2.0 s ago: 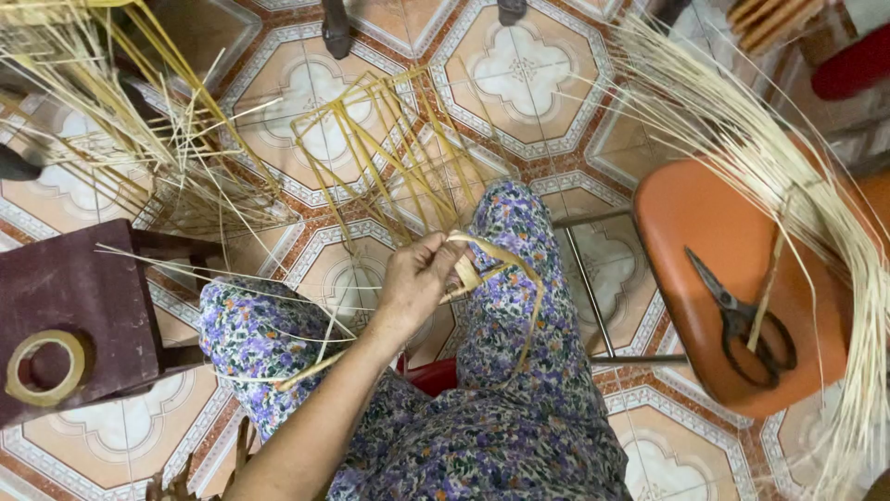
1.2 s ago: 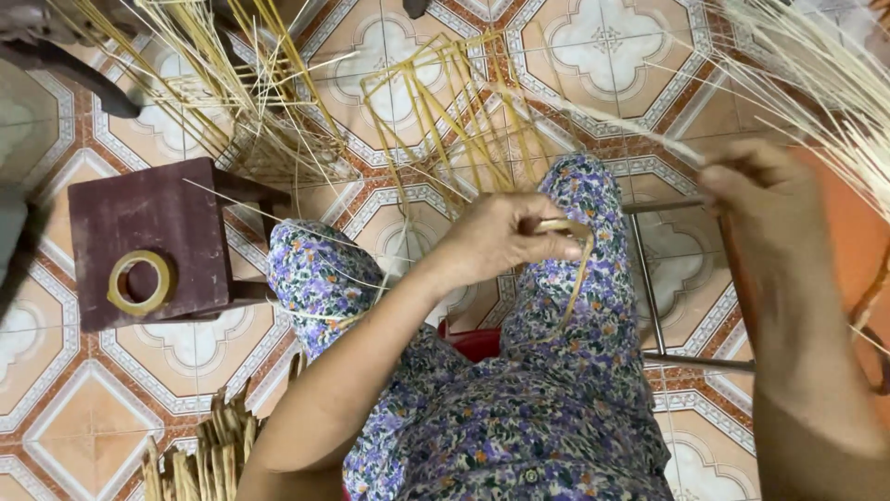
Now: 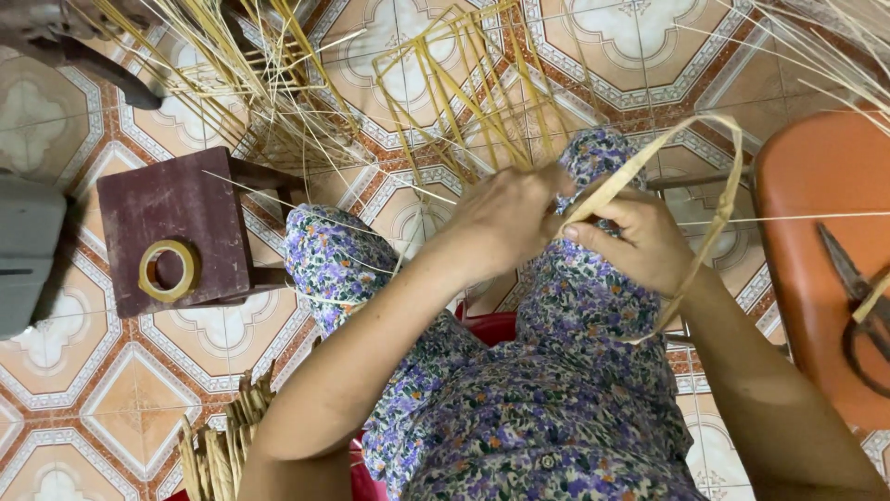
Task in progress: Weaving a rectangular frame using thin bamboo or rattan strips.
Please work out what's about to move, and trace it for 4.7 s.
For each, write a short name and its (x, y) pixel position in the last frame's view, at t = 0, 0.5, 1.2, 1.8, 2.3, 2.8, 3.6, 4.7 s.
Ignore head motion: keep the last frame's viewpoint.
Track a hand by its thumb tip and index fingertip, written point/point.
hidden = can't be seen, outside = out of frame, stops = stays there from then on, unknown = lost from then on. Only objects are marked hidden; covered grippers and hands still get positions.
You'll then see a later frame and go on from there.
rectangular yellow frame with rattan strands: (424, 250) (445, 260) (451, 260) (451, 264) (452, 259) (452, 254) (458, 255) (459, 257)
flat tan fiber strip: (733, 153) (657, 117) (701, 193) (604, 187) (621, 175) (597, 163) (632, 247) (609, 194)
thin white rattan strip: (695, 221) (609, 224) (617, 228) (616, 238) (611, 229) (608, 223) (616, 222) (624, 223)
left hand: (569, 220)/(576, 187) (557, 258)/(552, 231) (562, 245)/(560, 238) (563, 255)/(578, 237) (566, 254)/(571, 229) (563, 244)/(562, 236) (566, 251)/(578, 229) (590, 235)/(576, 258)
right hand: (571, 235)/(565, 223) (575, 203)/(564, 204) (571, 266)/(568, 245) (620, 309)/(618, 283) (647, 140)/(658, 125) (615, 138)/(608, 132) (657, 242)/(646, 263) (594, 268)/(586, 255)

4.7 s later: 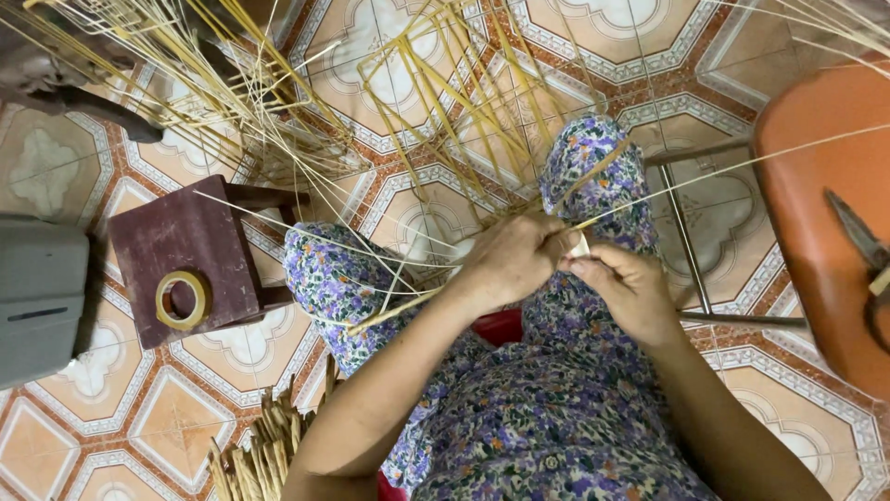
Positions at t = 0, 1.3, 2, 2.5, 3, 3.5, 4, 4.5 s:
flat tan fiber strip: (584, 188) (596, 246) (635, 272) (550, 148) (580, 194) (662, 264) (593, 170) (588, 229)
thin white rattan strip: (601, 216) (585, 197) (562, 183) (583, 209) (580, 195) stops
left hand: (569, 232)/(558, 255) (553, 217)/(552, 216) (565, 213)/(555, 220) (576, 230)/(554, 219) (560, 227)/(553, 229) (562, 225)/(551, 211) (532, 224)/(546, 217) (542, 230)/(547, 215)
right hand: (579, 263)/(570, 250) (515, 183)/(523, 195) (633, 262)/(623, 284) (562, 158)/(563, 160) (593, 225)/(579, 227) (715, 265)/(681, 261) (591, 183)/(584, 181) (595, 194)/(585, 190)

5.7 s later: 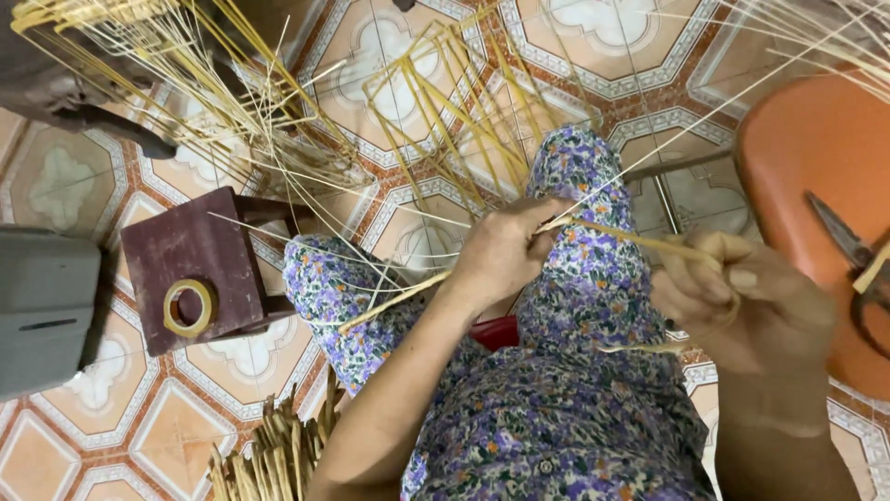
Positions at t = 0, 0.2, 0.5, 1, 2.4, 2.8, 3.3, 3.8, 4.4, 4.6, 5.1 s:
rectangular yellow frame with rattan strands: (438, 257) (445, 256) (455, 249) (458, 246) (430, 252) (421, 256) (419, 261) (427, 258) (422, 266) (429, 274) (445, 303)
flat tan fiber strip: (695, 256) (702, 242) (717, 163) (632, 68) (596, 62) (507, 83) (568, 66) (536, 162) hidden hidden hidden
thin white rattan strip: (584, 202) (594, 202) (612, 172) (579, 171) (564, 130) (479, 105) (561, 128) (479, 143) (416, 170) (417, 162) (364, 283)
black scissors: (865, 262) (865, 262) (865, 262) (862, 281) (612, 259) (805, 263) (800, 306) (800, 306) hidden hidden hidden
left hand: (555, 236)/(577, 199) (579, 242)/(586, 210) (585, 205)/(581, 201) (562, 195)/(575, 192) (579, 169)/(571, 172) (534, 139)/(536, 149) (576, 153)/(574, 146) (510, 184)/(512, 189) (381, 358)/(361, 331) (377, 323)/(355, 324) (415, 330)/(410, 344)
right hand: (747, 269)/(729, 303) (741, 242)/(725, 276) (775, 222)/(758, 215) (875, 327)/outside (602, 281)/(615, 239) (788, 284)/(818, 245) (600, 164)/(595, 136) (563, 171)/(551, 165) (491, 244)/(522, 233) (491, 237)/(507, 250) (465, 325)/(505, 327)

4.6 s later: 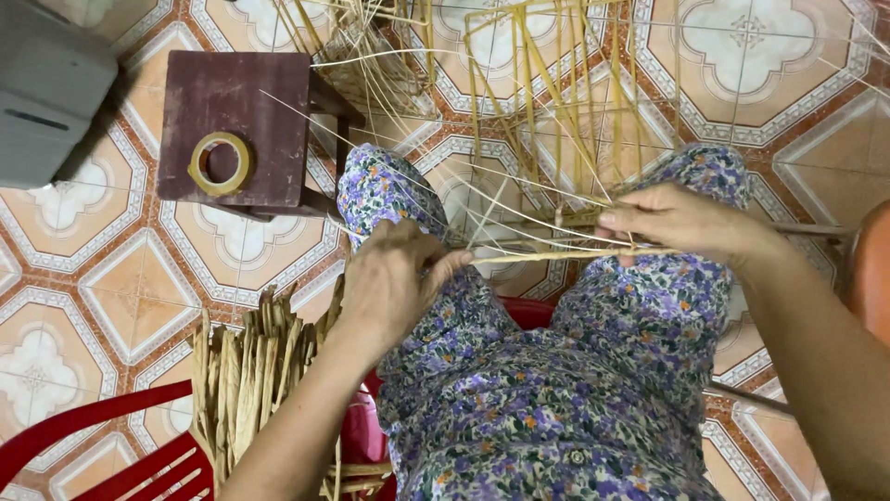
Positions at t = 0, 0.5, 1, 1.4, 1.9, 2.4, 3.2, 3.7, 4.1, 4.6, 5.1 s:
rectangular yellow frame with rattan strands: (528, 237) (523, 271) (522, 295) (534, 295) (546, 233) (545, 163) (544, 161) (545, 169) (540, 164) (547, 166) (540, 165)
flat tan fiber strip: hidden hidden hidden hidden hidden hidden (570, 234) (595, 175) hidden hidden hidden
thin white rattan strip: (556, 118) (446, 220) (500, 269) (454, 195) hidden hidden hidden hidden hidden hidden hidden
left hand: (472, 265)/(438, 257) (489, 287)/(472, 298) (531, 317)/(522, 330) (363, 364)/(357, 363) (406, 253)/(400, 226) (396, 212)/(402, 192) (479, 247)/(478, 251) (510, 283)/(456, 250) (533, 297)/(472, 247) (496, 245)/(478, 230) (503, 218)/(511, 224)
right hand: (602, 225)/(604, 244) (535, 301)/(567, 317) (532, 346)/(538, 358) (559, 346)/(569, 367) (575, 254)/(578, 282) (607, 252)/(602, 265) (562, 263)/(554, 265) (570, 256)/(559, 254) (564, 249)/(561, 246) (557, 246)/(553, 254) (568, 238)/(559, 240)

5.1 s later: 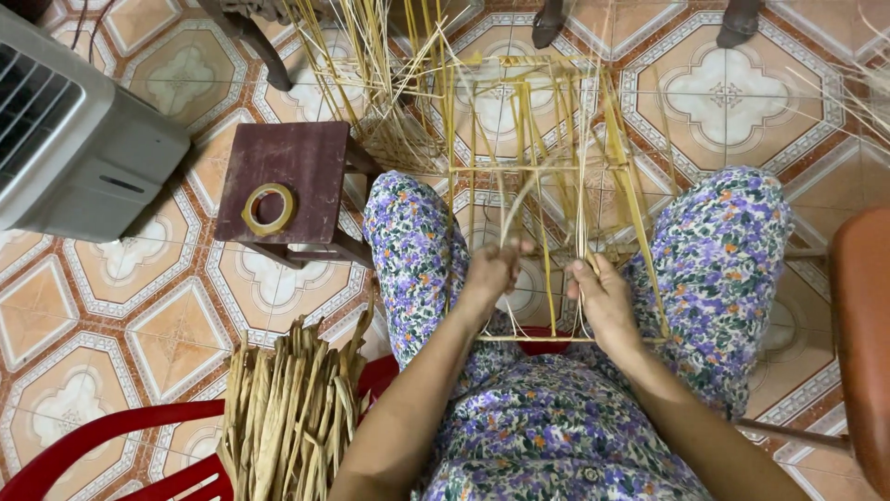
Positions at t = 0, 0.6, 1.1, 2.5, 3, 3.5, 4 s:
flat tan fiber strip: hidden hidden (607, 227) (556, 229) (534, 221) (523, 209) (591, 185)
left hand: (515, 249)/(522, 256) (546, 209)/(562, 220) (564, 232)/(567, 229) (556, 225)/(561, 234) (553, 228)/(555, 224) (539, 221)/(548, 228) (555, 213)/(556, 219)
right hand: (575, 267)/(567, 270) (562, 275)/(553, 287) (651, 226)/(632, 234) (572, 229)/(568, 237) (588, 226)/(581, 222) (555, 218)/(553, 216) (570, 202)/(574, 199)

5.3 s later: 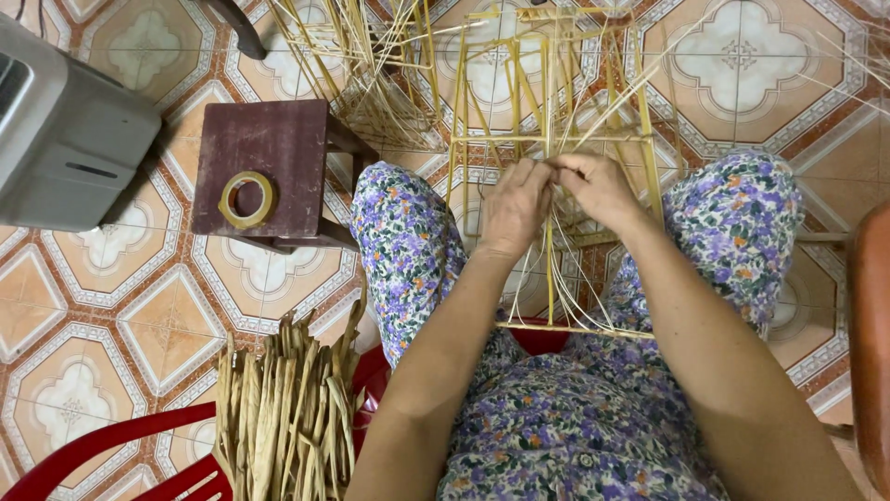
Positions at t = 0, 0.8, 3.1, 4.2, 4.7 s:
rectangular yellow frame with rattan strands: (551, 181) (546, 183) (560, 291) (471, 69) (326, 12)
flat tan fiber strip: (551, 167) (546, 197) (570, 302) (477, 145) (327, 67)
left hand: (550, 184)/(547, 183) (534, 216)/(543, 212) (449, 243)/(467, 245) (332, 72)/(335, 59) (256, 57)/(241, 43)
right hand: (561, 175)/(553, 168) (560, 171)/(561, 174) (740, 227)/(746, 186) outside outside

